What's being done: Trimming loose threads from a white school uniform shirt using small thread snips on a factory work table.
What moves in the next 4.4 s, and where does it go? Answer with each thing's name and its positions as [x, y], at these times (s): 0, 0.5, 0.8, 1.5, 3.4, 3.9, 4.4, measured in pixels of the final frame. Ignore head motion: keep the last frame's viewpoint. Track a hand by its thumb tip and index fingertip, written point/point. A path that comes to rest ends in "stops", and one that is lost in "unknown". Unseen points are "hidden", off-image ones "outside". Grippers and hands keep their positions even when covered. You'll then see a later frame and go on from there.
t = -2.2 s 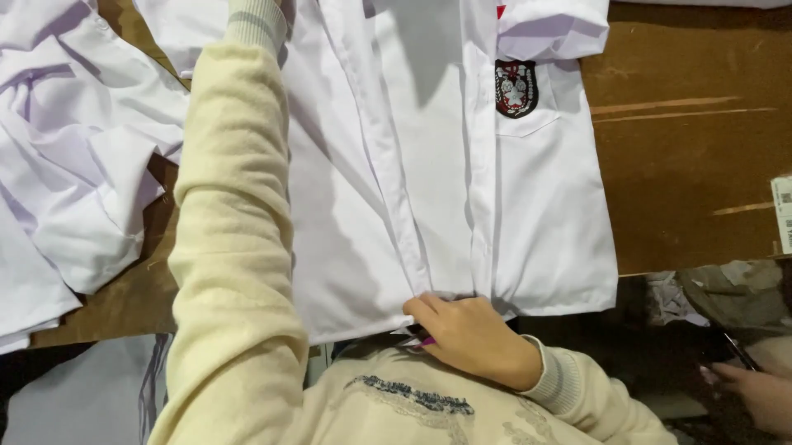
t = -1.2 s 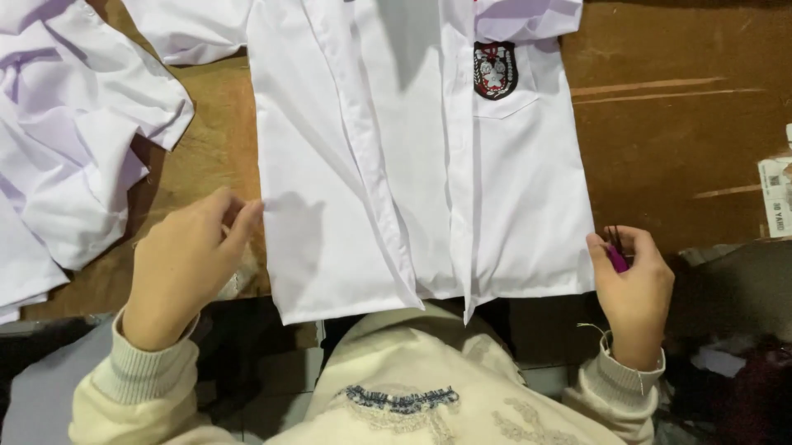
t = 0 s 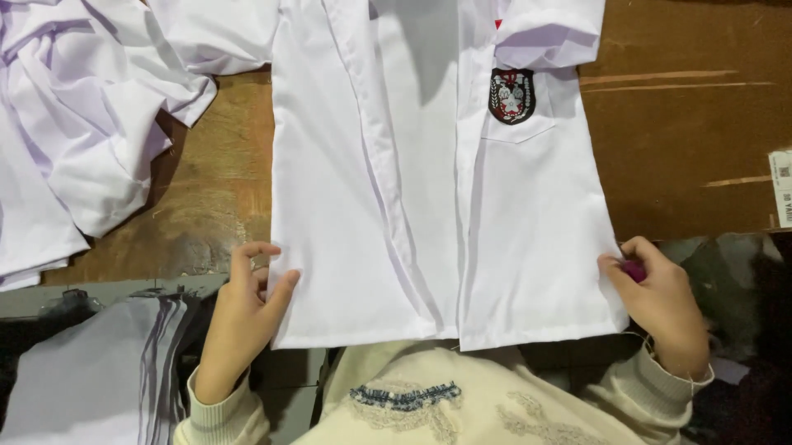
white school uniform shirt with badge: [431, 161] [431, 134] [431, 134] [427, 115] [414, 126] hidden hidden
purple and black thread snips: [632, 268] [673, 227] [612, 60] outside outside [692, 50] [689, 55]
left hand: [291, 274]/[271, 258] [285, 292]/[286, 262] [369, 257]/[375, 228] [372, 233]/[371, 215] unknown
right hand: [608, 256]/[620, 273] [628, 220]/[633, 217] [592, 65]/[636, 26] outside outside [675, 65]/[704, 41] [673, 48]/[704, 14]

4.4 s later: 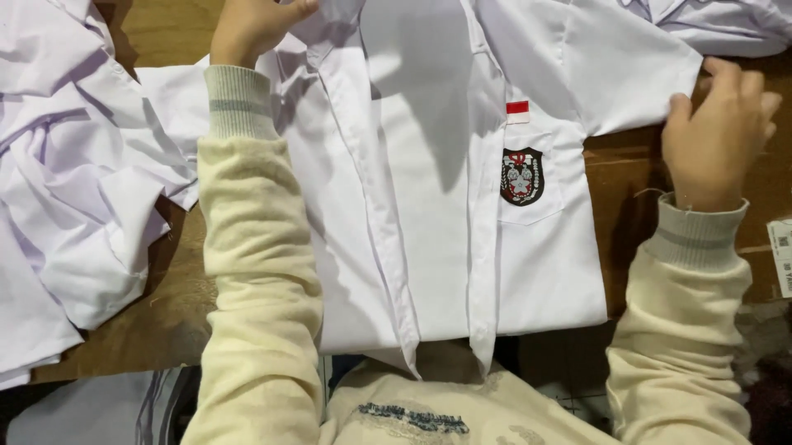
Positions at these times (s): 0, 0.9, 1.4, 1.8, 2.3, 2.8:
purple and black thread snips: [684, 119] [680, 137] stops
right hand: [667, 107]/[697, 76] [431, 159]/[434, 163] [441, 120]/[447, 108] [443, 87]/[460, 64] [448, 77]/[462, 69] [459, 65]/[468, 74]

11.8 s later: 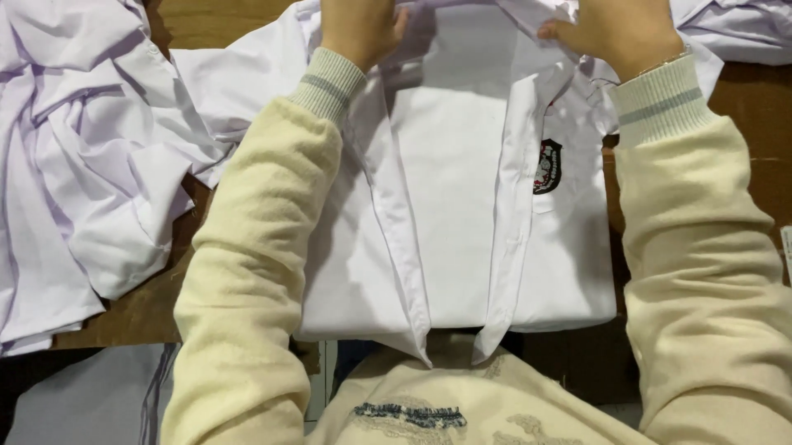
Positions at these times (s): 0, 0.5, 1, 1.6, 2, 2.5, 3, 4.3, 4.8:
purple and black thread snips: hidden hidden hidden [688, 140] [754, 140] [631, 86] [604, 88] [603, 93] [625, 80]

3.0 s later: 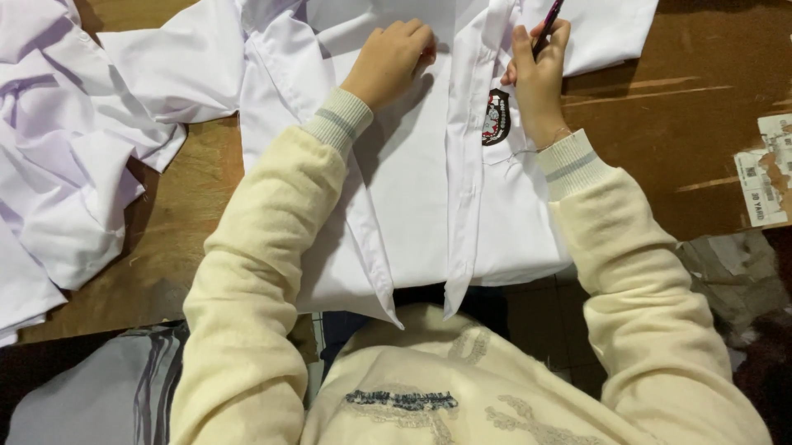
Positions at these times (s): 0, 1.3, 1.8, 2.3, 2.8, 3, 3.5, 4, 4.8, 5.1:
purple and black thread snips: [547, 25] [546, 31] [566, 13] [537, 24] [531, 28] [530, 25] [527, 27] outside outside outside
left hand: [419, 54]/[422, 57] [236, 315]/[242, 314] [436, 54]/[449, 37] unknown
right hand: [520, 25]/[534, 35] [534, 22]/[535, 34] [537, 20]/[525, 48] [491, 59]/[521, 46] [485, 68]/[516, 51] [484, 64]/[518, 49] [484, 61]/[515, 50] outside [521, 5]/outside outside

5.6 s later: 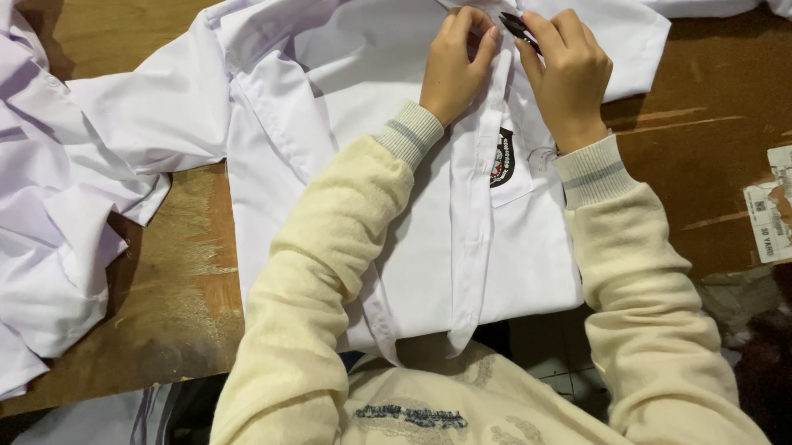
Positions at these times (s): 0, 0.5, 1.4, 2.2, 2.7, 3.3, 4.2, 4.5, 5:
purple and black thread snips: [521, 32] [522, 31] [571, 28] [546, 41] [547, 43] [544, 77] [519, 87] [519, 87] [536, 76]
left hand: [495, 29]/[490, 35] [495, 28]/[489, 35] [486, 23]/[481, 31] [497, 38]/[492, 37] [460, 92]/[464, 90] [491, 69]/[484, 65] [488, 67]/[485, 69] [488, 67]/[485, 70] [487, 58]/[480, 57]
right hand: [520, 33]/[528, 18] [518, 31]/[526, 18] [553, 30]/[569, 4] [499, 68]/[533, 51] [504, 69]/[534, 48] [529, 79]/[535, 66] [505, 92]/[516, 85] [506, 92]/[517, 86] [519, 84]/[531, 79]

